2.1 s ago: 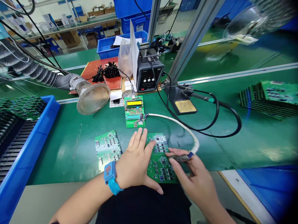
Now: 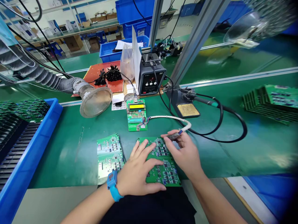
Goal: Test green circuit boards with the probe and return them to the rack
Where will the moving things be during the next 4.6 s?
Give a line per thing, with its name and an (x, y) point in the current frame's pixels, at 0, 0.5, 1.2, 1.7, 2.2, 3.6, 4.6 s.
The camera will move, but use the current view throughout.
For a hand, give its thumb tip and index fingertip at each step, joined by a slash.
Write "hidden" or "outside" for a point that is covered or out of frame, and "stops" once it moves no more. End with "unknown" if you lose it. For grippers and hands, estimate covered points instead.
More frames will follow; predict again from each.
test probe with white cable: (174, 136) (174, 136) (174, 136) (174, 136) (174, 137) (185, 161) (184, 163)
left hand: (165, 193)/(162, 165) (164, 189)/(165, 182) (163, 191)/(160, 152) (165, 192)/(160, 149) (164, 192)/(162, 151) (163, 190)/(162, 151) (170, 198)/(160, 148)
right hand: (165, 137)/(167, 134) (165, 138)/(167, 133) (165, 138)/(168, 134) (165, 138)/(168, 134) (165, 137)/(168, 134) (175, 163)/(175, 157) (174, 163)/(174, 158)

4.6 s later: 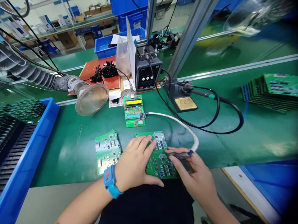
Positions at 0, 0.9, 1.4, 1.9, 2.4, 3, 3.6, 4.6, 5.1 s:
test probe with white cable: (181, 156) (181, 155) (181, 155) (182, 155) (175, 133) (169, 132) stops
green circuit board: (156, 155) (156, 155) (156, 155) (155, 155) (120, 154) (106, 155) stops
right hand: (171, 156)/(171, 151) (172, 156)/(172, 151) (172, 156)/(173, 151) (172, 155)/(172, 151) (167, 134)/(170, 129) (161, 133)/(163, 128) (161, 132)/(163, 130) stops

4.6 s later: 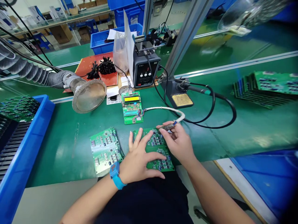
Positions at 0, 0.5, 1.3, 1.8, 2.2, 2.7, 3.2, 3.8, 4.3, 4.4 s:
test probe with white cable: (168, 127) (168, 127) (169, 127) (169, 127) (177, 147) stops
left hand: (164, 178)/(163, 157) (165, 177)/(160, 167) (170, 181)/(155, 143) (161, 172)/(160, 168) (161, 172)/(159, 167) (161, 172)/(159, 167) (161, 173)/(158, 160) (165, 178)/(153, 136) (166, 182)/(153, 137) (166, 185)/(153, 136)
right hand: (161, 129)/(162, 126) (161, 129)/(162, 126) (160, 129)/(162, 126) (161, 129)/(163, 126) (170, 149)/(170, 145) stops

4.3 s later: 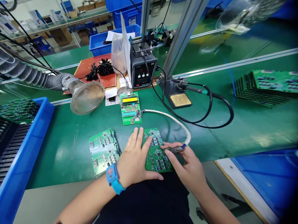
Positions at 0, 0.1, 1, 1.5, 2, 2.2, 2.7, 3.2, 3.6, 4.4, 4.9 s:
test probe with white cable: (175, 149) (175, 149) (182, 145) (164, 126) stops
green circuit board: (152, 151) (152, 150) (146, 151) (104, 153) (102, 152) stops
left hand: (164, 183)/(151, 137) (164, 186)/(151, 137) (151, 183)/(143, 132) (124, 168)/(115, 134) (155, 173)/(155, 152) unknown
right hand: (167, 150)/(167, 147) (167, 150)/(168, 147) (171, 144)/(173, 140) (157, 128)/(159, 124) (157, 128)/(158, 124) (156, 128)/(157, 124) stops

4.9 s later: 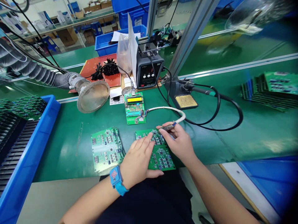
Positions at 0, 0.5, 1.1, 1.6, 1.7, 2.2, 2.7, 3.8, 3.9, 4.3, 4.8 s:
test probe with white cable: (168, 128) (168, 128) (177, 148) (176, 149) (177, 149) (176, 149) (177, 149) (177, 149) (179, 149) (170, 128) (166, 127)
green circuit board: (154, 150) (154, 149) (154, 150) (154, 150) (154, 150) (154, 150) (154, 149) (154, 150) (154, 151) (110, 147) (106, 149)
left hand: (162, 175)/(156, 143) (161, 175)/(157, 143) (160, 175)/(157, 143) (160, 175)/(157, 143) (160, 175)/(157, 142) (161, 178)/(154, 142) (163, 182)/(154, 142) (164, 180)/(154, 142) (163, 180)/(154, 141) (113, 169)/(109, 137) (168, 174)/(156, 143)
right hand: (160, 129)/(161, 127) (161, 130)/(163, 128) (169, 150)/(169, 146) (169, 149)/(168, 148) (169, 150)/(169, 147) (169, 150)/(168, 147) (169, 150)/(169, 148) (169, 150)/(169, 148) (170, 149)/(171, 147) (163, 130)/(164, 125) (159, 129)/(160, 126)

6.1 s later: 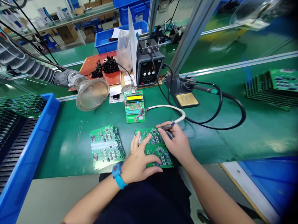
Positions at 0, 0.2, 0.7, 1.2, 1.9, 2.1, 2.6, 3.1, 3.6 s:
test probe with white cable: (167, 127) (167, 127) (167, 127) (167, 127) (177, 147) stops
left hand: (160, 169)/(159, 162) (160, 169)/(158, 164) (161, 171)/(158, 162) (161, 170)/(157, 160) (158, 168)/(155, 160) (158, 168)/(155, 159) (159, 168)/(156, 159) (162, 173)/(153, 143) (163, 176)/(152, 141)
right hand: (160, 128)/(160, 126) (160, 128)/(160, 126) (160, 128)/(160, 127) (160, 128)/(160, 127) (168, 147)/(168, 144) stops

